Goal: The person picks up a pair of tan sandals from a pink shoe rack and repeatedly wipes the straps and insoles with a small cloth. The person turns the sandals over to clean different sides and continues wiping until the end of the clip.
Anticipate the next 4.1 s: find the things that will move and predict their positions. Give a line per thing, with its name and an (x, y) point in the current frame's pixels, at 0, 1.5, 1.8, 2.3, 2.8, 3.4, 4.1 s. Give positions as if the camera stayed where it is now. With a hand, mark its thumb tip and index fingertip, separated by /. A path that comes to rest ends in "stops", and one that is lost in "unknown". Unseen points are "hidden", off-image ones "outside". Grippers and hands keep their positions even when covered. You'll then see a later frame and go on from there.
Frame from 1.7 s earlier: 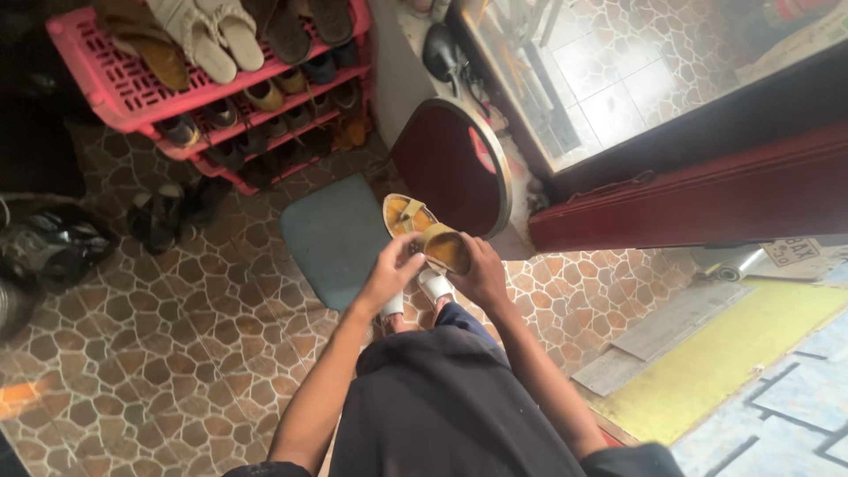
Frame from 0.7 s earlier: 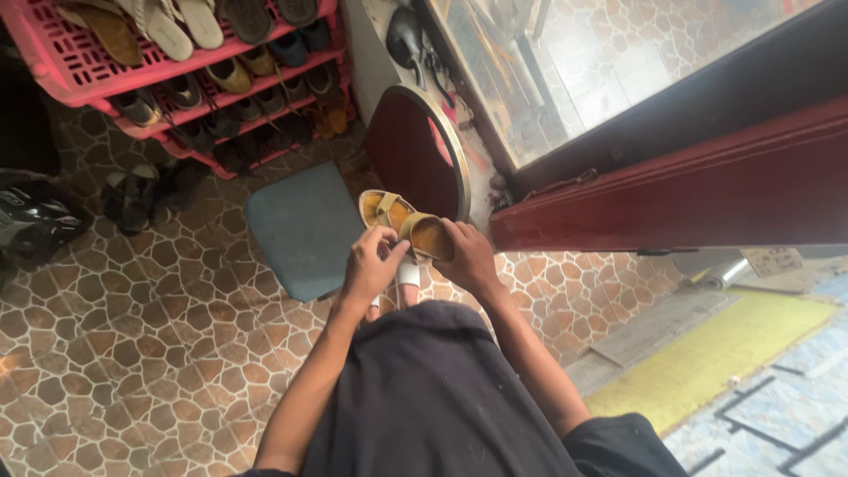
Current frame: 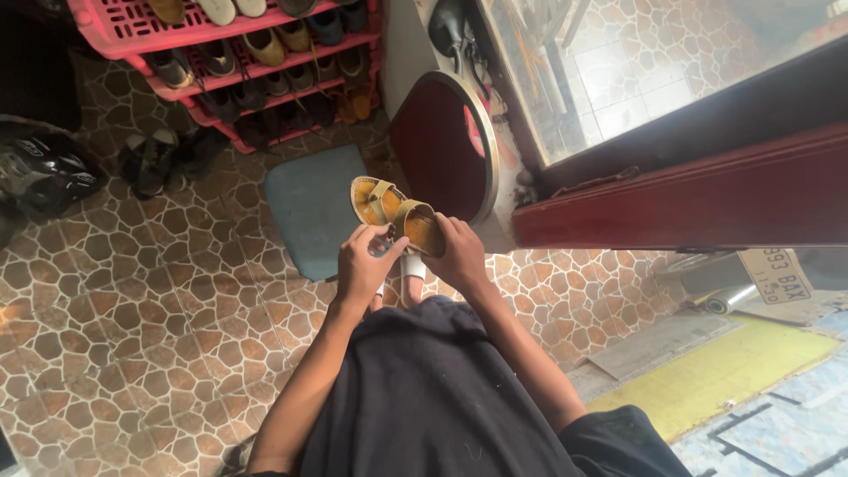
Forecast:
tan strappy sandal: (399, 216) (395, 227) (389, 228) (385, 248) (362, 245) (358, 231) (367, 241)
left hand: (406, 239)/(390, 227) (396, 250)/(376, 215) (388, 246)/(374, 221) (383, 269)/(362, 212) (367, 278)/(342, 225) (362, 260)/(334, 212) (350, 259)/(350, 219)
right hand: (425, 252)/(436, 213) (417, 269)/(429, 231) (414, 270)/(424, 231) (412, 278)/(412, 235) (407, 251)/(400, 199) (422, 246)/(413, 196) (439, 223)/(451, 192)

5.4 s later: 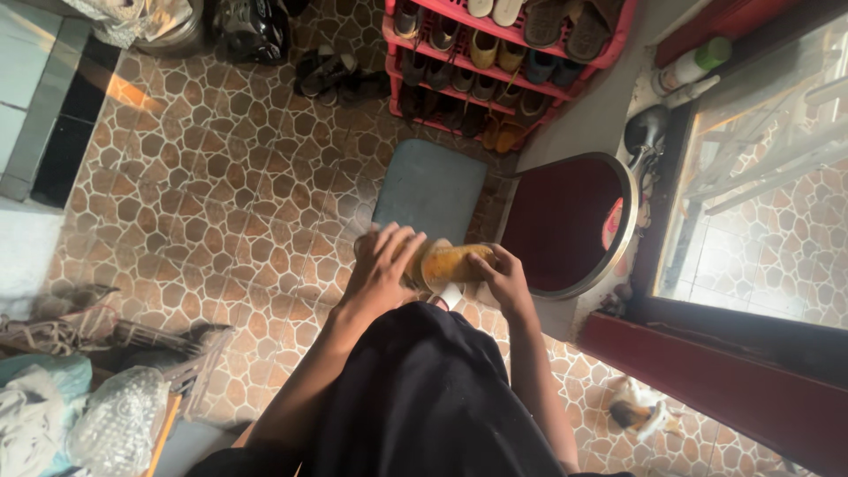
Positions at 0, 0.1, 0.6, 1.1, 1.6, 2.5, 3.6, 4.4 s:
tan strappy sandal: (428, 262) (433, 249) (491, 234) (469, 249) (461, 264) (469, 232) (469, 247) (478, 326)
left hand: (429, 295)/(422, 233) (421, 277)/(405, 216) (442, 268)/(426, 225) (439, 230)/(428, 209) (415, 246)/(407, 238) (444, 199)/(427, 188) (431, 254)/(453, 213) (446, 339)/(449, 307)
right hand: (472, 257)/(472, 251) (478, 247)/(483, 236) (522, 265)/(521, 266) (520, 270)/(521, 259) (512, 266)/(512, 254) (503, 254)/(515, 257) (498, 279)/(489, 272) (539, 310)/(526, 313)

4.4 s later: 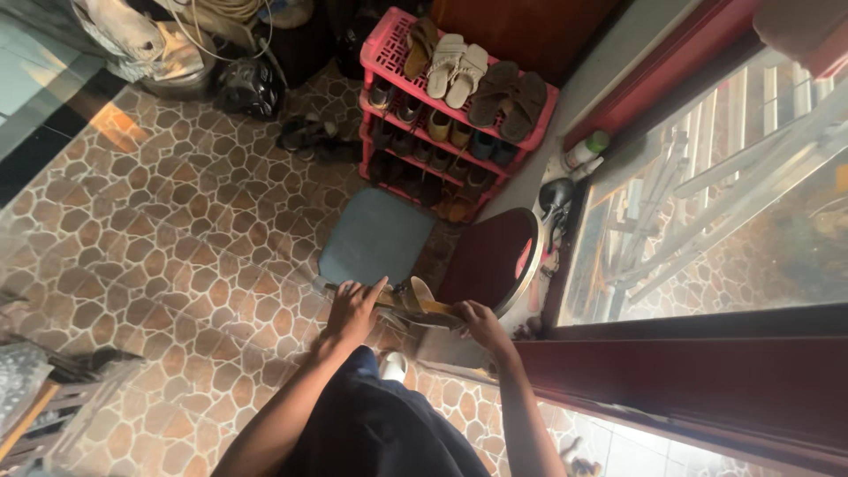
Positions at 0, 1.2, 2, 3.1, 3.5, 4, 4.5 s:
tan strappy sandal: (408, 306) (384, 236) (434, 217) (439, 238) (440, 240) (434, 234) (426, 227)
left hand: (378, 310)/(385, 275) (354, 238)/(356, 219) (362, 188)/(364, 177) (407, 223)/(406, 217) (413, 214)/(416, 209) stops
right hand: (462, 303)/(451, 308) (404, 257)/(417, 253) (451, 257)/(458, 236) (458, 274)/(459, 251) (456, 275)/(457, 252) (448, 278)/(457, 246) (422, 258)/(420, 255)

